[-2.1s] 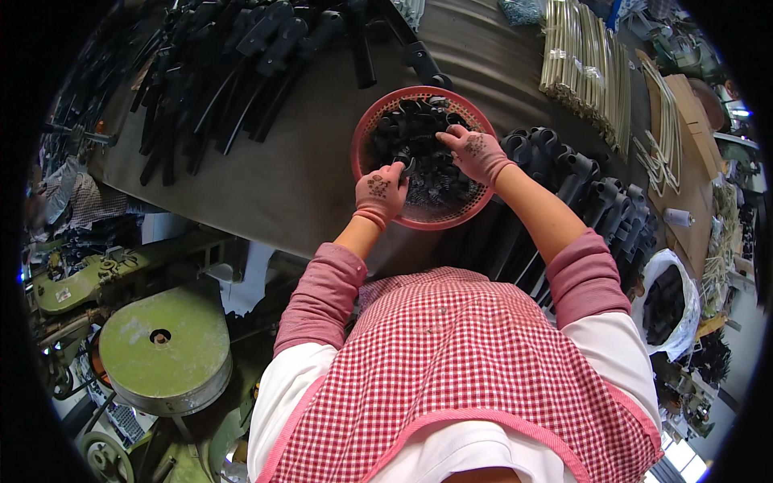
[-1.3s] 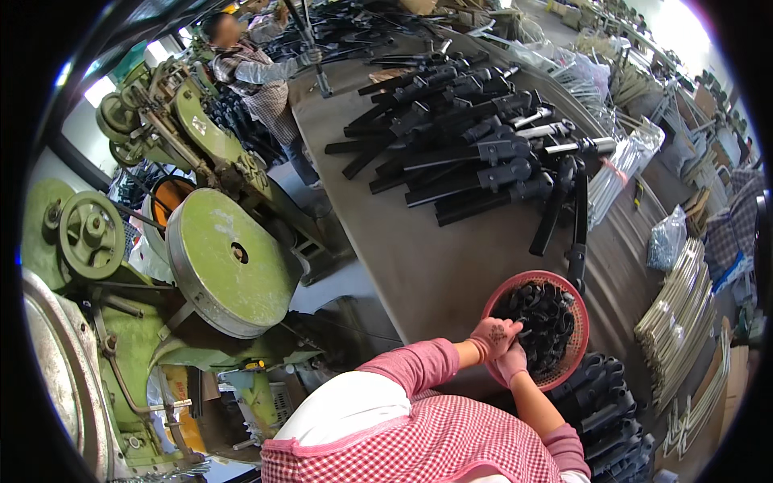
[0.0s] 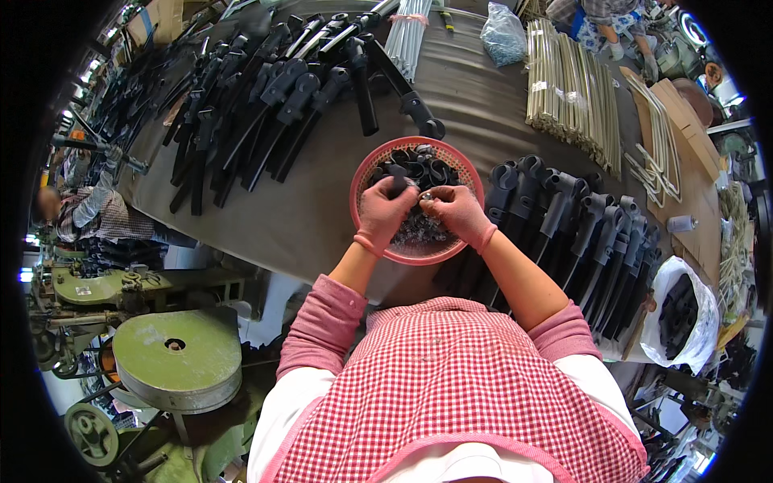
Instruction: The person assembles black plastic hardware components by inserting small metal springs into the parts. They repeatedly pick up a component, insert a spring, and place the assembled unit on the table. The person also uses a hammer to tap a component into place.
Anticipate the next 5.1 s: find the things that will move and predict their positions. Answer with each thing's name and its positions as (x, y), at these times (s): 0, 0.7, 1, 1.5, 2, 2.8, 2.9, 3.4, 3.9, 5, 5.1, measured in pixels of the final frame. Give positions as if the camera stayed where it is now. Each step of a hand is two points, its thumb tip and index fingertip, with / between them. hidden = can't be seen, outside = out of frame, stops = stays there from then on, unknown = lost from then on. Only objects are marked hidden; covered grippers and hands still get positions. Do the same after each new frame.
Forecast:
black plastic U-shaped clip: (396, 184) (390, 184) (397, 186) (423, 208) (398, 246) hidden hidden hidden hidden hidden hidden
black plastic U-shaped clip: hidden hidden hidden hidden hidden hidden hidden (420, 178) (418, 203) (413, 193) (402, 191)
handful of small metal springs: (426, 197) (426, 197) (425, 197) (438, 217) (403, 257) (477, 236) (480, 232) (467, 221) (467, 230) (470, 210) (474, 202)
left hand: (412, 191)/(414, 185) (406, 186)/(410, 189) (409, 187)/(411, 197) (413, 214)/(418, 212) (385, 252)/(394, 238) (426, 210)/(430, 208) (425, 202)/(425, 202) (424, 179)/(429, 179) (438, 216)/(447, 204) (433, 200)/(441, 194) (420, 195)/(428, 192)
right hand: (425, 204)/(420, 202) (443, 183)/(443, 171) (420, 197)/(414, 185) (427, 224)/(425, 218) (401, 264)/(393, 257) (489, 220)/(471, 216) (492, 217)/(474, 211) (473, 202)/(456, 199) (460, 218)/(448, 221) (451, 205)/(449, 197) (454, 195)/(456, 185)

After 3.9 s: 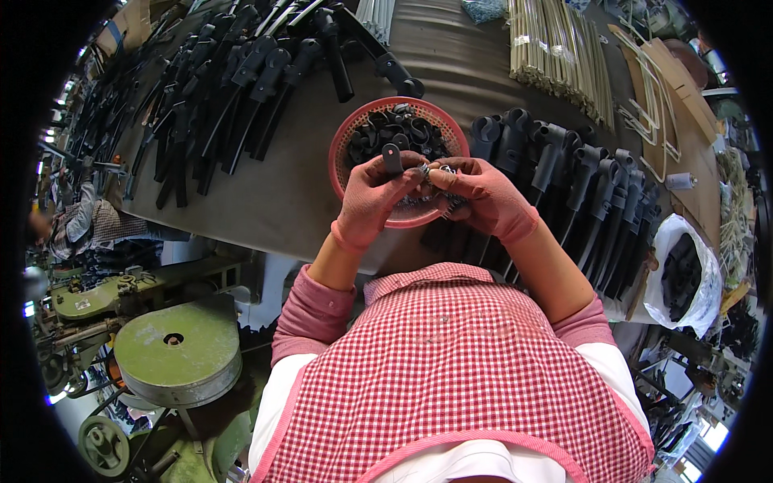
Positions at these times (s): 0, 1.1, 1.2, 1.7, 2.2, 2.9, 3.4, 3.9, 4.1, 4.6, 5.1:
black plastic U-shaped clip: (393, 161) (385, 149) (375, 149) (399, 137) (392, 215) hidden hidden (431, 239) stops
black plastic U-shaped clip: hidden hidden hidden hidden hidden hidden (387, 175) (406, 174) (413, 186) (401, 219) (400, 229)
handful of small metal springs: (447, 184) (450, 162) (453, 154) (435, 151) (427, 207) (461, 176) (445, 180) (454, 191) (449, 198) (428, 225) (436, 221)
left hand: (415, 172)/(424, 159) (408, 156)/(417, 149) (396, 153)/(405, 149) (386, 153)/(395, 143) (381, 231)/(388, 215) (383, 200)/(372, 195) (405, 184)/(411, 173) (400, 190)/(411, 187) (402, 199)/(405, 191) (390, 229)/(397, 222) (383, 176)/(376, 174)
right hand: (438, 171)/(426, 176) (428, 159)/(425, 151) (430, 148)/(432, 138) (414, 154)/(409, 143) (416, 209)/(411, 208) (471, 163)/(463, 154) (438, 167)/(428, 158) (425, 195)/(420, 184) (422, 202)/(417, 197) (407, 233)/(404, 225) (403, 253)/(401, 250)

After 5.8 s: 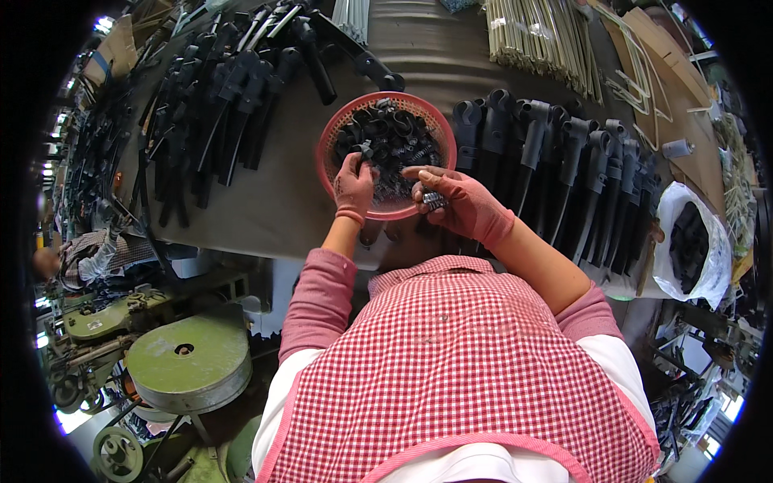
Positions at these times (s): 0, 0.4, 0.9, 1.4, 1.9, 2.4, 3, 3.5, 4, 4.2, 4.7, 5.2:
black plastic U-shaped clip: (362, 155) (380, 140) (391, 136) (375, 138) (386, 138) (391, 141) (344, 221) hidden hidden hidden hidden hidden
black plastic U-shaped clip: hidden hidden hidden hidden hidden hidden hidden hidden hidden (362, 158) (369, 154) (383, 152)
handful of small metal springs: (434, 199) (431, 178) (422, 167) (417, 167) (409, 153) (408, 180) (406, 212) (446, 179) (445, 178) (441, 172) (416, 162) (414, 159)
left hand: (370, 160)/(370, 155) (389, 159)/(392, 149) (392, 155)/(398, 148) (383, 152)/(384, 137) (391, 149)/(390, 144) (375, 155)/(385, 141) (342, 229)/(337, 218) (370, 171)/(377, 161) (377, 168)/(378, 166) (350, 155)/(356, 153) (391, 164)/(395, 155) (398, 165)/(400, 160)
right hand: (429, 170)/(409, 175) (429, 150)/(411, 160) (412, 142)/(409, 143) (405, 140)/(399, 144) (410, 158)/(412, 152) (399, 159)/(398, 146) (403, 203)/(396, 203) (453, 169)/(445, 173) (448, 170)/(442, 168) (438, 160)/(434, 161) (411, 154)/(408, 162) (413, 178)/(408, 163)

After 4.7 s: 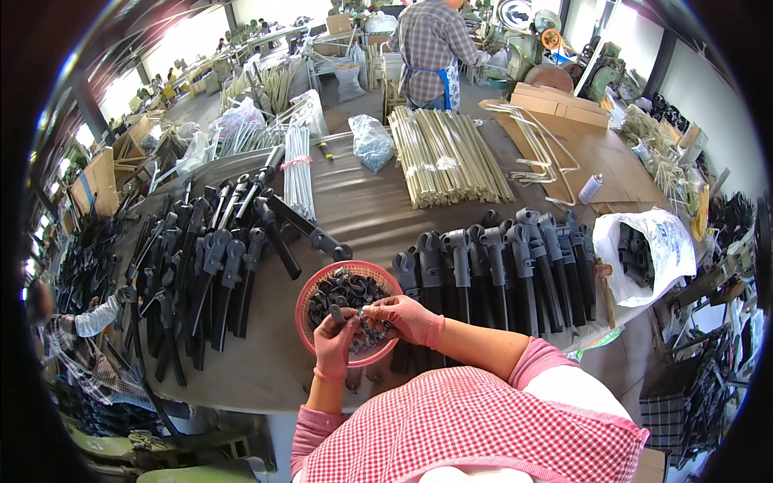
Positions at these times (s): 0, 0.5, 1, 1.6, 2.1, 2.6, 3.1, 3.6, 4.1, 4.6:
black plastic U-shaped clip: (337, 315) (347, 312) (343, 315) (346, 312) (374, 377) (334, 392) hidden hidden hidden hidden
black plastic U-shaped clip: hidden hidden hidden hidden hidden hidden hidden (354, 330) (341, 354) (331, 326)
handful of small metal springs: (372, 314) (369, 312) (367, 310) (370, 318) (399, 337) (423, 351) (436, 340) (377, 336) (373, 359) (357, 336)
left hand: (354, 319)/(355, 312) (360, 319)/(360, 315) (353, 314)/(355, 313) (348, 322)/(359, 320) (373, 390)/(372, 377) (337, 392)/(329, 385) (361, 337)/(363, 335) (363, 344)/(360, 332) (349, 363)/(347, 350) (335, 336)/(340, 332)
right hand: (366, 309)/(366, 315) (373, 326)/(367, 316) (372, 313)/(376, 306) (363, 319)/(359, 315) (382, 369)/(383, 373) (411, 340)/(409, 343) (423, 327)/(419, 333) (374, 325)/(366, 326) (362, 353)/(359, 358) (351, 328)/(346, 332)

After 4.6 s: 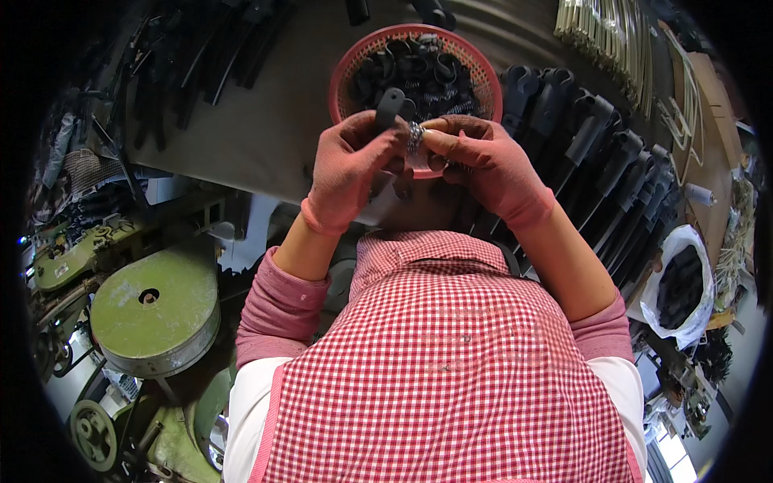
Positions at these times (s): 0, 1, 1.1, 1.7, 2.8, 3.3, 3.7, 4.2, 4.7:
black plastic U-shaped clip: (389, 109) (412, 101) (415, 102) (413, 176) (280, 178) stops
black plastic U-shaped clip: hidden hidden hidden hidden (408, 102) (412, 98) (439, 112) (373, 75) (434, 128)
handful of small metal springs: (435, 151) (483, 124) (482, 126) (436, 191) hidden (503, 131) (479, 144) (461, 124) hidden
left hand: (396, 133)/(406, 127) (418, 125)/(431, 120) (419, 126)/(431, 118) (397, 196)/(399, 176) (409, 107)/(403, 113) (438, 135)/(444, 100) (457, 138)/(464, 124) (412, 100)/(420, 101) (421, 147)/(423, 135)
right hand: (433, 134)/(418, 134) (452, 133)/(443, 121) (451, 133)/(443, 122) (421, 189)/(419, 192) (406, 427)/(371, 404) (525, 145)/(489, 125) (481, 149)/(466, 138) (464, 128)/(457, 108) (446, 149)/(440, 139)

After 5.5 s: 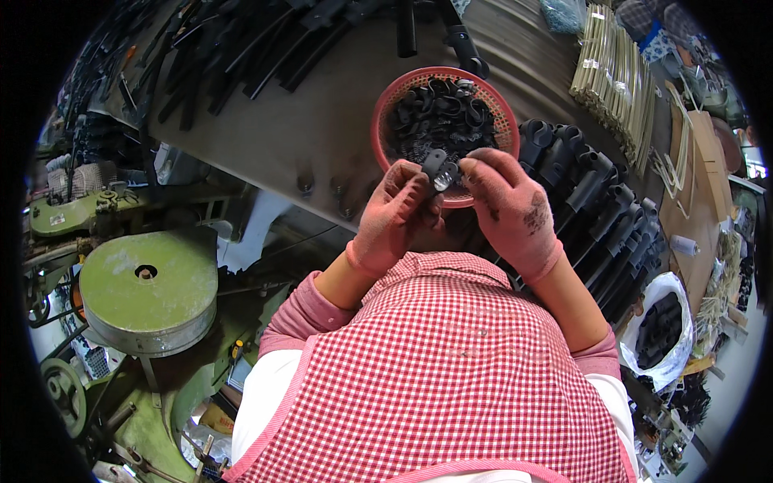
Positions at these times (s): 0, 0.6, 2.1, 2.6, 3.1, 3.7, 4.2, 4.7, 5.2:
black plastic U-shaped clip: (437, 168) (373, 154) (356, 156) stops
black plastic U-shaped clip: hidden hidden (465, 182) (324, 155) stops
black plastic U-shaped clip: hidden hidden hidden hidden hidden (474, 154) (472, 150) (472, 187) (401, 221)
handful of small metal springs: hidden (484, 185) hidden (490, 221) (520, 218) (497, 191) (513, 192) hidden hidden
left hand: (416, 174)/(426, 176) (370, 167)/(367, 158) (446, 188)/(457, 178) (332, 153)/(321, 148) (458, 166)/(462, 164) (476, 179)/(479, 165) (476, 168)/(482, 160) (458, 198)/(461, 193) (393, 232)/(398, 230)
right hand: (477, 184)/(466, 168) (473, 192)/(466, 189) (468, 202)/(460, 193) (491, 214)/(484, 221) (524, 204)/(514, 199) (499, 181)/(487, 181) (500, 189)/(494, 176) (479, 203)/(475, 200) (410, 249)/(410, 231)

